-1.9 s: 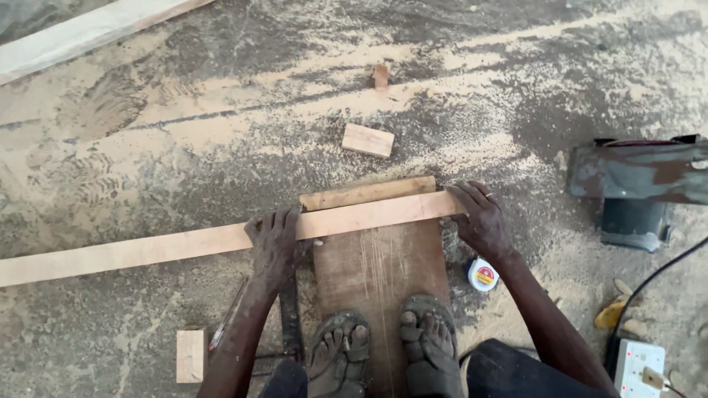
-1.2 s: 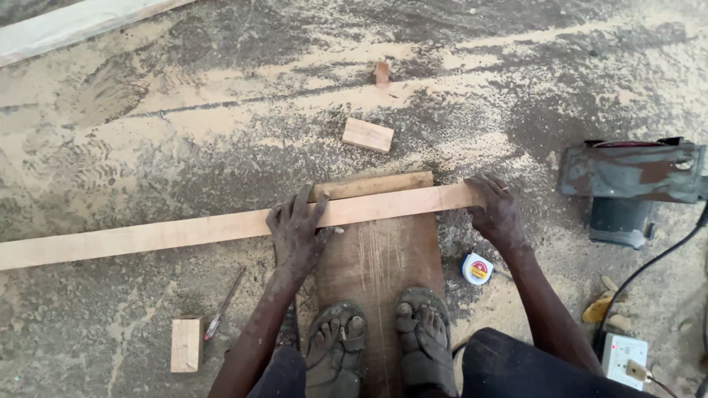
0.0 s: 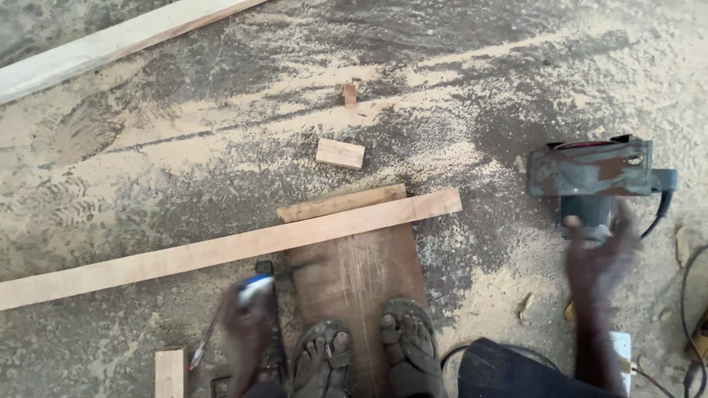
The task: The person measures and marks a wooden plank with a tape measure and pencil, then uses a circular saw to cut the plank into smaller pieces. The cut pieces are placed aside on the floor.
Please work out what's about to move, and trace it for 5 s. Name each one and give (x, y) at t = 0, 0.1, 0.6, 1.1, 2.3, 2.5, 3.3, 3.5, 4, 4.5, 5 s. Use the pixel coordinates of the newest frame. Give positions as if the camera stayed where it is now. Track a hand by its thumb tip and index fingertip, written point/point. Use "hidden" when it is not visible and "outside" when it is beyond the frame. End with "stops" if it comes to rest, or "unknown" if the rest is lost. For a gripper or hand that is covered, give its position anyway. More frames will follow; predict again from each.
long pinkish wooden plank: (216, 251) (216, 251) (216, 251) (240, 246) (217, 250) (213, 252) (196, 269) (190, 272) (186, 279) (186, 283) (187, 287)
white tape measure: (254, 290) (209, 310) (203, 316) (189, 327) stops
blue circular saw: (592, 182) (592, 182) (592, 182) (594, 182) (508, 266) (487, 260) (478, 269) (477, 270) (478, 273) stops
left hand: (263, 295)/(256, 285) (214, 303)/(199, 295) (226, 299)/(187, 284) (285, 248)/(270, 219) (276, 222)/(268, 220) (276, 223)/(268, 222) (286, 261)/(268, 235) (286, 265)/(268, 239) (283, 276)/(268, 243) (286, 276)/(271, 243) (293, 280)/(277, 244)
right hand: (565, 222)/(606, 201) (579, 225)/(606, 206) (698, 187)/outside (674, 150)/(660, 170) (523, 280)/(526, 263) (498, 280)/(504, 264) (480, 297)/(485, 283) (478, 303)/(490, 292) (480, 301)/(495, 291) (482, 304)/(495, 297) (489, 304)/(500, 299)

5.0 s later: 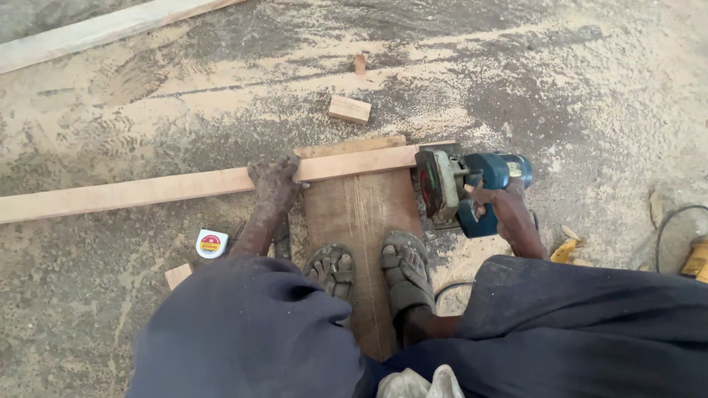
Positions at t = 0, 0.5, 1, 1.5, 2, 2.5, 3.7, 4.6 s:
long pinkish wooden plank: (221, 181) (221, 184) (214, 185) (216, 184) (225, 183) (233, 183) (239, 183) (240, 181)
blue circular saw: (469, 187) (465, 186) (459, 183) (456, 181) (459, 181) (458, 179) (457, 175) (455, 170)
right hand: (472, 191)/(481, 185) (471, 191)/(480, 183) (464, 189)/(475, 180) (460, 189)/(470, 180) (465, 187)/(492, 172) (463, 187)/(492, 167) (465, 182)/(488, 172) (461, 177)/(487, 162)

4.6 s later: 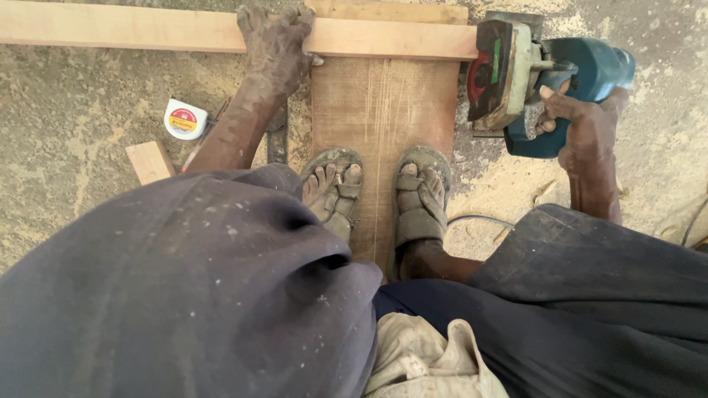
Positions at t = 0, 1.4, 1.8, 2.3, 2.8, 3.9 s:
long pinkish wooden plank: (219, 32) (219, 28) (217, 28) (216, 28) (213, 27) (196, 11)
blue circular saw: (542, 77) (545, 68) (543, 65) (539, 61) (538, 52) (659, 57)
left hand: (327, 56)/(314, 1) (324, 54)/(313, 1) (323, 54)/(312, 3) (318, 56)/(307, 9) (317, 56)/(306, 8) (312, 48)/outside
right hand: (551, 91)/(596, 74) (553, 79)/(598, 65) (553, 76)/(597, 62) (548, 73)/(578, 61) (547, 62)/(569, 54) (703, 96)/outside

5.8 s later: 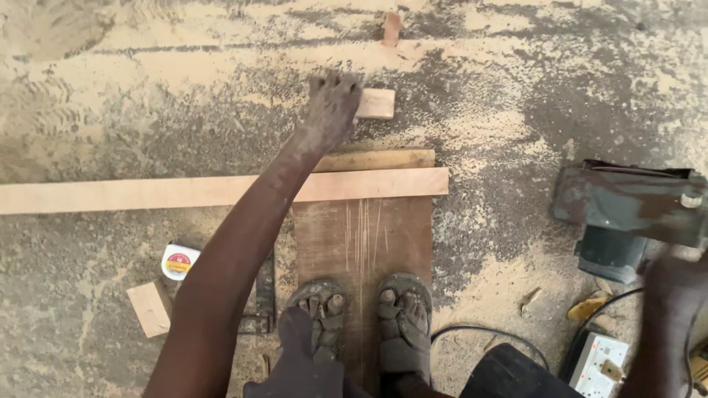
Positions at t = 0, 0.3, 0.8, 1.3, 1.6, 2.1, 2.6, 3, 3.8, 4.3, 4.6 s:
long pinkish wooden plank: (210, 191) (210, 191) (219, 190) (195, 194) (214, 199) stops
small pale wooden block: (367, 104) (332, 121) (347, 148) (383, 189) (382, 184) (402, 187) (396, 182) stops
left hand: (351, 134)/(355, 86) (319, 143)/(320, 109) (330, 158)/(334, 131) (375, 211)/(377, 171) (379, 207)/(386, 164) (393, 242)/(423, 198) (319, 238)/(365, 155) (433, 35)/outside (539, 6)/outside outside outside
right hand: (667, 233)/(676, 226) (529, 174)/(541, 144) (427, 208)/(445, 163) (443, 218)/(462, 184) (459, 199)/(461, 178) (494, 317)/(509, 298) (694, 251)/(697, 228) outside outside outside outside

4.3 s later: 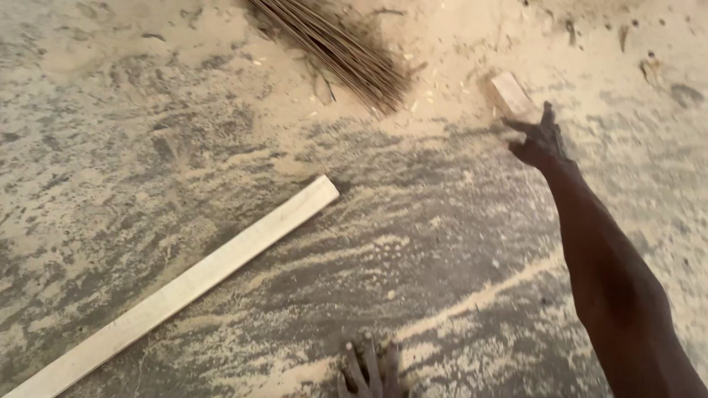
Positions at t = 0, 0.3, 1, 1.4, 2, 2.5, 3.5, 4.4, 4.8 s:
small pinkish wooden block: (510, 94) (509, 108) (421, 341) outside outside outside outside outside outside
left hand: (416, 364)/(390, 321) (416, 366)/(390, 324) outside outside outside outside outside outside outside
right hand: (501, 142)/(498, 109) (493, 131)/(507, 103) outside outside outside outside outside outside outside

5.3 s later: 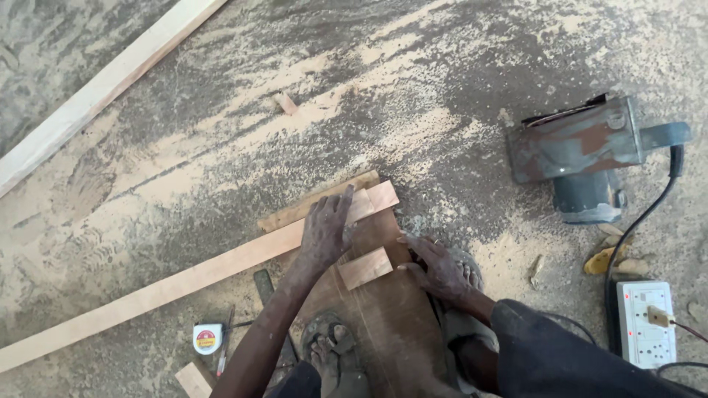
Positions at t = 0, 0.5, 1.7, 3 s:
small pale wooden block: (348, 209) (362, 203) (366, 202) (253, 328)
left hand: (351, 228)/(349, 185) (380, 213)/(374, 169) (378, 214)/(374, 172) (243, 368)/(210, 353)
right hand: (404, 266)/(402, 238) (413, 259)/(411, 231) (395, 233)/(403, 190) (398, 274)/(388, 247)

